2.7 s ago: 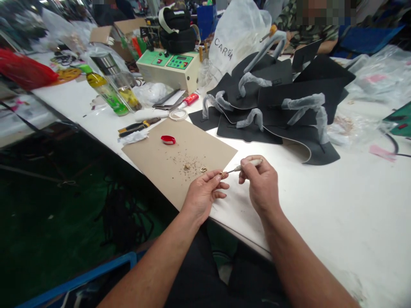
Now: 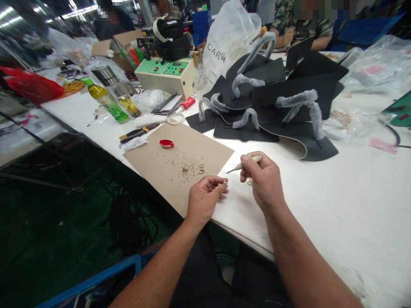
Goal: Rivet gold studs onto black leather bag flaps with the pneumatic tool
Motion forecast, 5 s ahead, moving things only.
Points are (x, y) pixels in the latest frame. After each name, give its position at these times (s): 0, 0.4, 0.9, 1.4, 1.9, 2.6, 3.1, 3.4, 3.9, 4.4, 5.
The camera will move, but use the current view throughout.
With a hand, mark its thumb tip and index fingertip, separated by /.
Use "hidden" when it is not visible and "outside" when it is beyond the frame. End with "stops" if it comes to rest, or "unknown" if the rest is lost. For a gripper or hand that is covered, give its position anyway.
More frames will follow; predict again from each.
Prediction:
small white-handled screwdriver: (245, 164) (237, 169) (234, 172) (235, 171) (271, 153) (267, 150) (238, 171) (236, 173) (234, 175) (266, 156) (273, 153)
small gold ring fitting: hidden hidden hidden hidden hidden hidden (221, 183) (221, 183) (224, 188) (203, 171) hidden
left hand: (228, 184)/(225, 182) (225, 182)/(217, 180) (225, 183)/(217, 182) (219, 180)/(213, 176) (216, 179)/(217, 178) (243, 181)/(245, 181) (221, 185)/(223, 183) (221, 186)/(224, 185) (224, 189)/(227, 188) (201, 173)/(202, 171) (249, 179)/(251, 172)
right hand: (243, 156)/(244, 163) (232, 163)/(235, 170) (228, 168)/(232, 173) (228, 163)/(236, 173) (280, 140)/(272, 151) (269, 144)/(267, 148) (234, 163)/(234, 173) (231, 165)/(232, 174) (227, 167)/(231, 177) (270, 145)/(263, 154) (277, 141)/(272, 149)

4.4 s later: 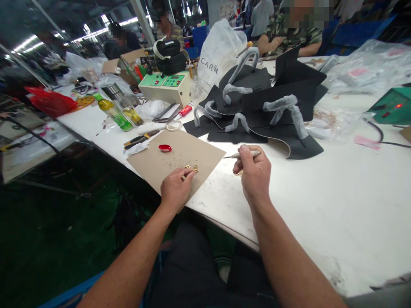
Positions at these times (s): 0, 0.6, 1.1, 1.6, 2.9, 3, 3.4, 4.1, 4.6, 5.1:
small white-handled screwdriver: (242, 155) (250, 152) (233, 155) (160, 140) (178, 136) (198, 140) (230, 170) (229, 170) (229, 171) (233, 170)
small gold ring fitting: hidden hidden hidden hidden hidden (204, 176) (215, 177) (216, 178) stops
left hand: (193, 173)/(194, 171) (237, 177)/(239, 172) (240, 176)/(241, 175) unknown
right hand: (244, 145)/(241, 153) (252, 142)/(250, 149) (231, 146)/(233, 150) (156, 140)/(159, 142) (172, 135)/(179, 135) (191, 141)/(200, 138) (230, 165)/(231, 169) (228, 165)/(229, 170) (228, 167)/(228, 171) (238, 161)/(239, 168)

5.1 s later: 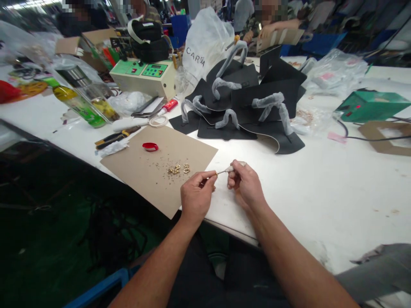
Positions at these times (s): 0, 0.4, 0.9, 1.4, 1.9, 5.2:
small white-handled screwdriver: (231, 169) (254, 159) (254, 156) (230, 170) (225, 173) hidden
small gold ring fitting: (215, 175) (187, 168) hidden hidden hidden hidden
left hand: (215, 176)/(216, 173) (190, 169)/(191, 160) (233, 165)/(231, 165) (218, 181)/(217, 176) (214, 180)/(215, 175) (233, 178)/(228, 175)
right hand: (237, 159)/(236, 166) (259, 151)/(256, 157) (257, 148)/(254, 155) (230, 163)/(230, 169) (223, 168)/(224, 171) unknown

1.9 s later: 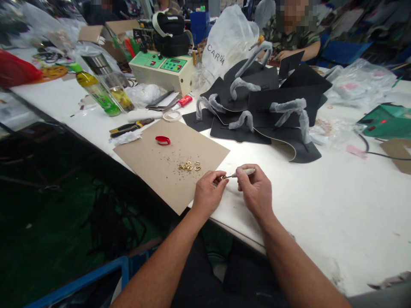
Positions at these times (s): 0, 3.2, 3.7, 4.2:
left hand: (226, 180)/(227, 175) (245, 180)/(240, 177) (234, 195)/(229, 194) (234, 188)/(223, 188)

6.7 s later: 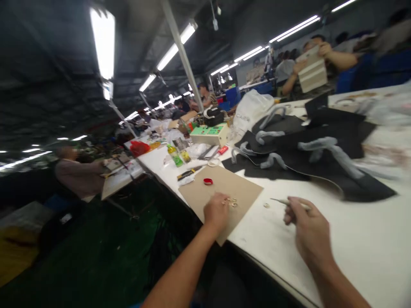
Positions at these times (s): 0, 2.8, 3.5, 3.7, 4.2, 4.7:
small white-handled screwdriver: (291, 204) (282, 209) (274, 206) (274, 207) (274, 207) (277, 206)
left hand: (228, 204)/(231, 200) (257, 213)/(257, 211) (260, 212)/(258, 210) (260, 212)/(258, 210) (260, 212)/(258, 210) (264, 217)/(264, 215)
right hand: (291, 200)/(289, 202) (272, 206)/(276, 207) (272, 201)/(273, 206) (271, 202)/(272, 207) (270, 202)/(272, 207) (278, 197)/(279, 207)

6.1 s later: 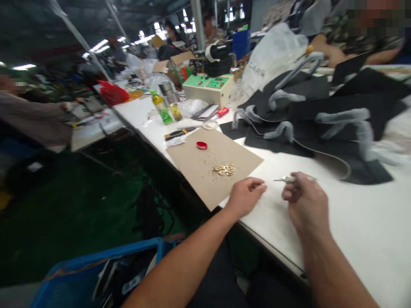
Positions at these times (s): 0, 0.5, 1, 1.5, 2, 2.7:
small white-handled screwdriver: (294, 180) (279, 178) (277, 181) (279, 182) (276, 181) (281, 177)
small gold ring fitting: hidden (259, 182) (260, 183) (260, 183) (259, 185) (238, 175)
left hand: (267, 188)/(266, 184) (264, 185)/(262, 178) (264, 186)/(265, 184) (265, 186)/(264, 184) (264, 188)/(265, 184) (239, 177)/(240, 175)
right hand: (295, 173)/(292, 175) (280, 172)/(277, 178) (275, 176)/(274, 180) (277, 177)/(275, 181) (272, 176)/(273, 181) (283, 171)/(275, 178)

